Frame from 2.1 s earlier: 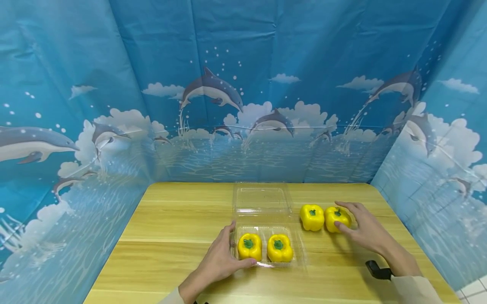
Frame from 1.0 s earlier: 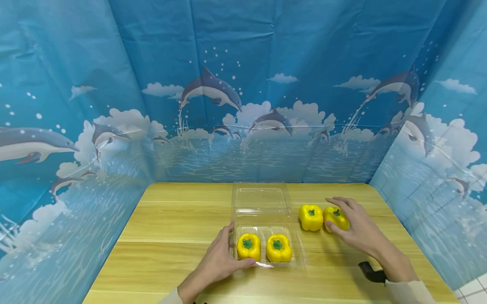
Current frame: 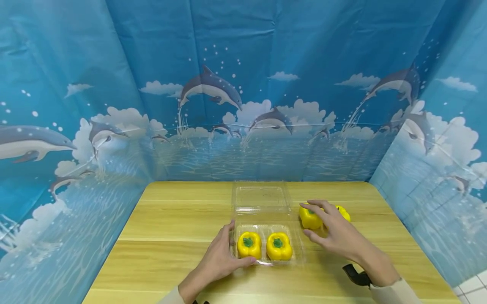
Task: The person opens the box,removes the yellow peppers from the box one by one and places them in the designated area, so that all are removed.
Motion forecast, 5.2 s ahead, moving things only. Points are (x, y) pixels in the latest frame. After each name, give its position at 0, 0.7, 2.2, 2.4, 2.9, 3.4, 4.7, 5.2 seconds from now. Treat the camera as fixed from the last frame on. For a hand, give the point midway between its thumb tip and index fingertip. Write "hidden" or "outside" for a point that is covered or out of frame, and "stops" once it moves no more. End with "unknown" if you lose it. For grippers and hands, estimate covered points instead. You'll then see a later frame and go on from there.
right hand: (309, 217) (296, 226) (276, 240) (276, 241) (276, 243) (275, 243) (276, 241) (278, 237)

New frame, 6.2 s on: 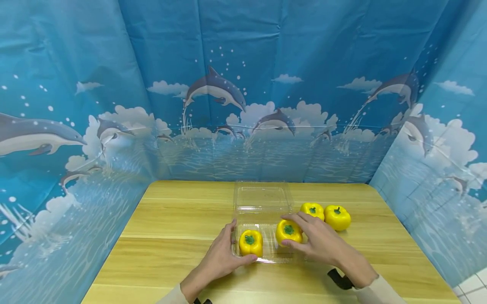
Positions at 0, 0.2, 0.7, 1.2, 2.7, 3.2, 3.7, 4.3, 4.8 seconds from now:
yellow bell pepper: (289, 233) (291, 232) (294, 229) (298, 228) (311, 229) (316, 232) (318, 236) (319, 239) (319, 241)
right hand: (288, 230) (289, 228) (294, 226) (297, 225) (311, 225) (315, 227) (317, 230) (318, 235) (317, 237)

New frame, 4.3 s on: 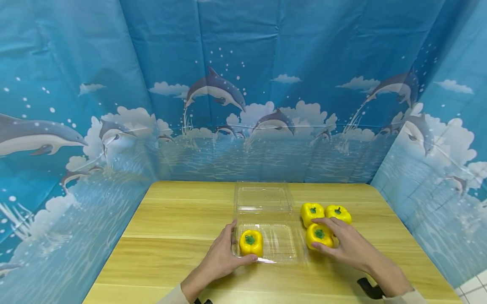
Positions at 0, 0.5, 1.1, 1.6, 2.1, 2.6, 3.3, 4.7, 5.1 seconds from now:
right hand: (318, 232) (317, 235) (317, 237) (317, 238) (316, 239) (317, 238) (318, 233) (297, 228) (286, 229)

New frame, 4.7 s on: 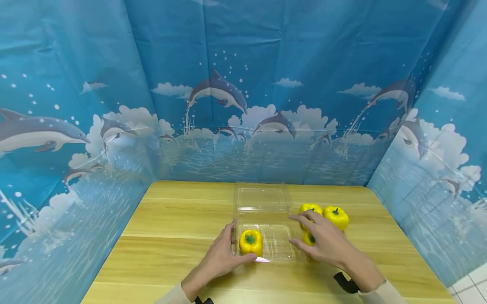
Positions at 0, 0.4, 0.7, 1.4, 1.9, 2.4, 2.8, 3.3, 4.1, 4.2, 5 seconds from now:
right hand: (296, 229) (285, 230) (280, 231) (268, 233) (262, 234) (257, 235) (254, 237) (251, 241) (251, 242) (251, 243) (256, 241)

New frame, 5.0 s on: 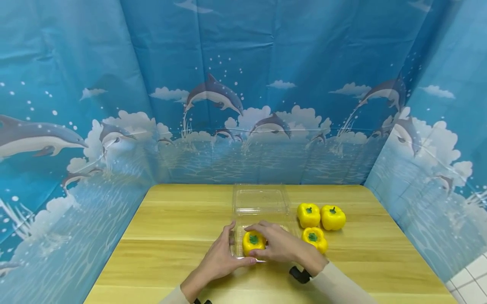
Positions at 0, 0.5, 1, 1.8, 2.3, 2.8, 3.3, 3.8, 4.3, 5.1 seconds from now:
yellow bell pepper: (254, 243) (258, 242) (263, 241) (271, 237) (276, 235) (283, 231) (293, 226) (307, 219) (317, 217) (330, 217)
right hand: (255, 241) (258, 240) (263, 239) (271, 236) (277, 234) (283, 230) (294, 224) (306, 217) (316, 214) (333, 213)

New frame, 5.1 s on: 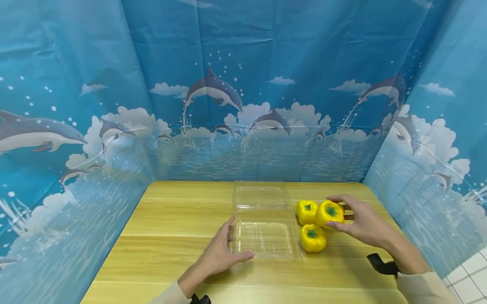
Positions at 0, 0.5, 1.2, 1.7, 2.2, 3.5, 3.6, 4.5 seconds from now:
yellow bell pepper: (330, 215) (336, 218) (339, 224) (339, 230) stops
right hand: (333, 211) (340, 214) (343, 221) (342, 226) stops

